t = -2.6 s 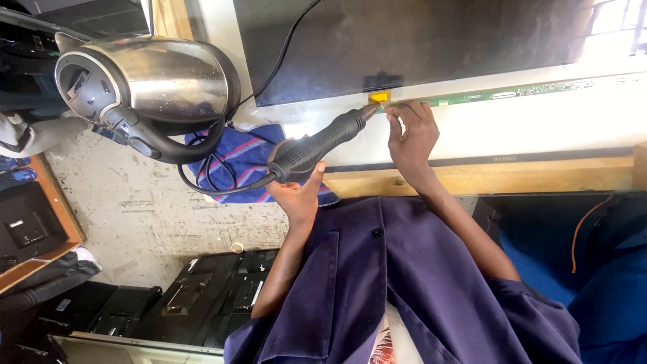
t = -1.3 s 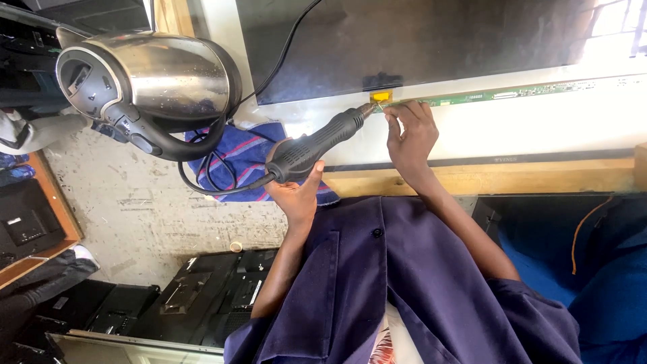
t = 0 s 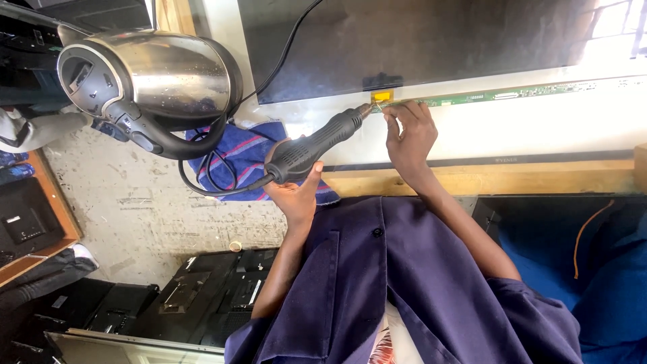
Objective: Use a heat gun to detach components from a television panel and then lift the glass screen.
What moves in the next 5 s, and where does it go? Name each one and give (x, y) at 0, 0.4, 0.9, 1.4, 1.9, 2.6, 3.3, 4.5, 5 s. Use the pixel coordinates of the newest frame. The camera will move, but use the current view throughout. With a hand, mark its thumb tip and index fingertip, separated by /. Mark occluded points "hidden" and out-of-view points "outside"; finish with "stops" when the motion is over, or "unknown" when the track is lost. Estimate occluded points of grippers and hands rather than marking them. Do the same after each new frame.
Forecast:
right hand: (389, 115)/(383, 113) (388, 115)/(384, 113) (389, 114)/(386, 112) (388, 114)/(384, 112) (388, 114)/(384, 113) (386, 115)/(383, 113) (386, 116)/(382, 114) (403, 111)/(404, 108) (401, 112)/(401, 110)

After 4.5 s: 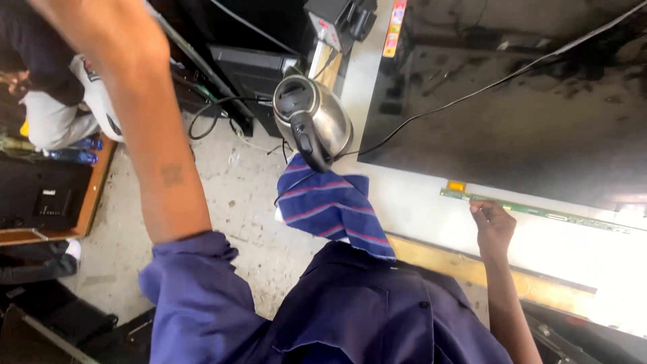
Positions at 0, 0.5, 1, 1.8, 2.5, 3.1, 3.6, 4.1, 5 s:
right hand: (472, 205)/(473, 203) (471, 205)/(471, 203) (604, 260)/(601, 264) outside outside outside outside outside outside

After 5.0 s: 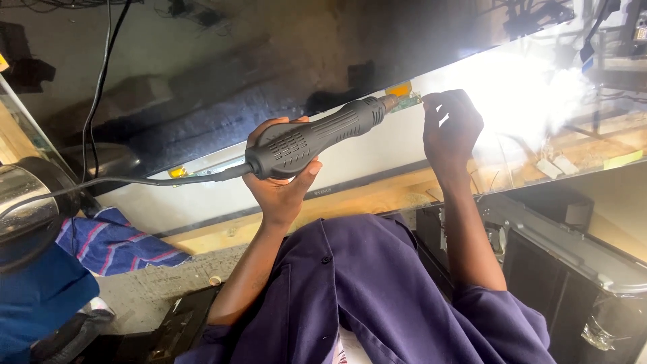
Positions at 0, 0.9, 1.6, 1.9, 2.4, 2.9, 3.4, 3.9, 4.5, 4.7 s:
left hand: (321, 161)/(283, 119) (323, 159)/(285, 117) (329, 154)/(293, 115) stops
right hand: (432, 101)/(425, 99) (426, 99)/(421, 99) (423, 100)/(417, 99) stops

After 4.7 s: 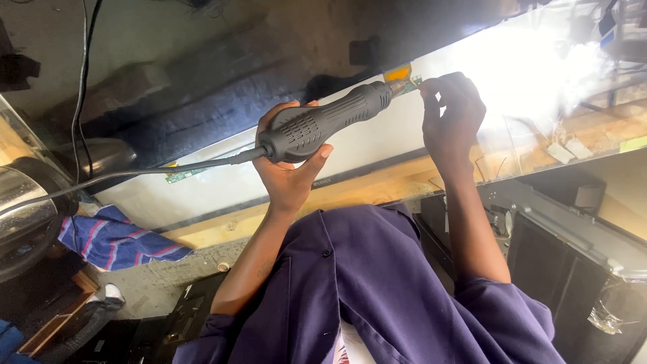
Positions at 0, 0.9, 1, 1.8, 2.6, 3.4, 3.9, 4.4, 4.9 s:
right hand: (426, 89)/(421, 89) (430, 88)/(434, 90) (429, 90)/(436, 89) (429, 92)/(437, 92) (429, 95)/(438, 99) (431, 97)/(438, 103) stops

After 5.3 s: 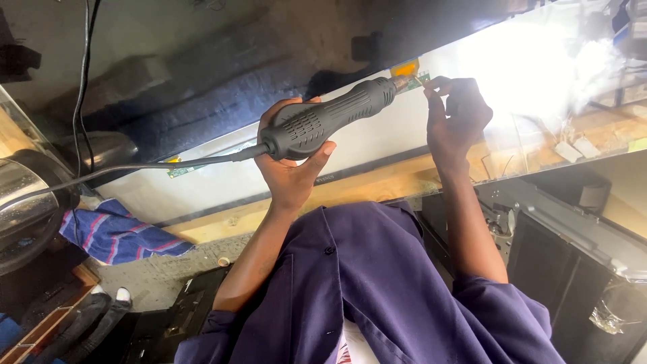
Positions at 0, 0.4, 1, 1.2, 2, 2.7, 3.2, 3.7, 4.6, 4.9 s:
black corded heat gun: (334, 114) (333, 113) (334, 113) (334, 113) (333, 115) (329, 120) (249, 212) (87, 282) (95, 281) (92, 279)
thin wooden pick: (420, 81) (421, 81) (422, 79) (422, 79) (424, 78) (431, 82) (395, 77) (231, 66) hidden hidden
left hand: (337, 143)/(297, 101) (335, 142)/(296, 100) (336, 142)/(296, 101) (337, 143)/(297, 101) (336, 145)/(296, 103) (328, 148)/(288, 109) (241, 250)/(204, 203) (63, 344)/(69, 301) (80, 329)/(92, 304) (78, 326)/(88, 301)
right hand: (433, 85)/(438, 93) (434, 85)/(439, 94) (433, 84)/(441, 89) (434, 83)/(444, 89) (437, 80)/(445, 84) (445, 88)/(443, 89) (392, 94)/(381, 95) (244, 89)/(238, 89) (66, 113)/(53, 117) (64, 114)/(55, 119)

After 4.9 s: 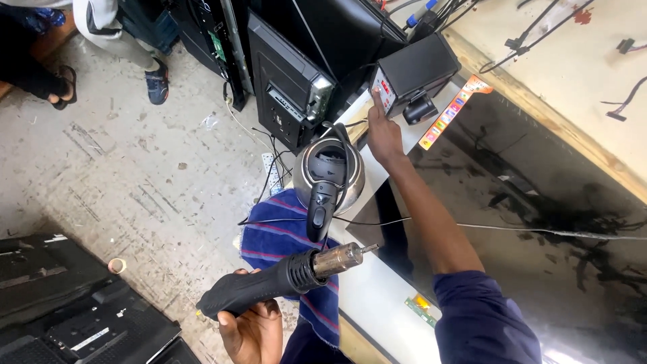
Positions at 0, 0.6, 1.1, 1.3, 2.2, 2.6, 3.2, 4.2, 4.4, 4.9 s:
black corded heat gun: (282, 279) (284, 275) outside outside outside outside outside outside stops
left hand: (222, 316)/(230, 278) (227, 316)/(234, 277) outside outside outside outside outside outside stops
right hand: (379, 124)/(372, 119) (382, 141)/(384, 121) outside outside outside outside outside stops

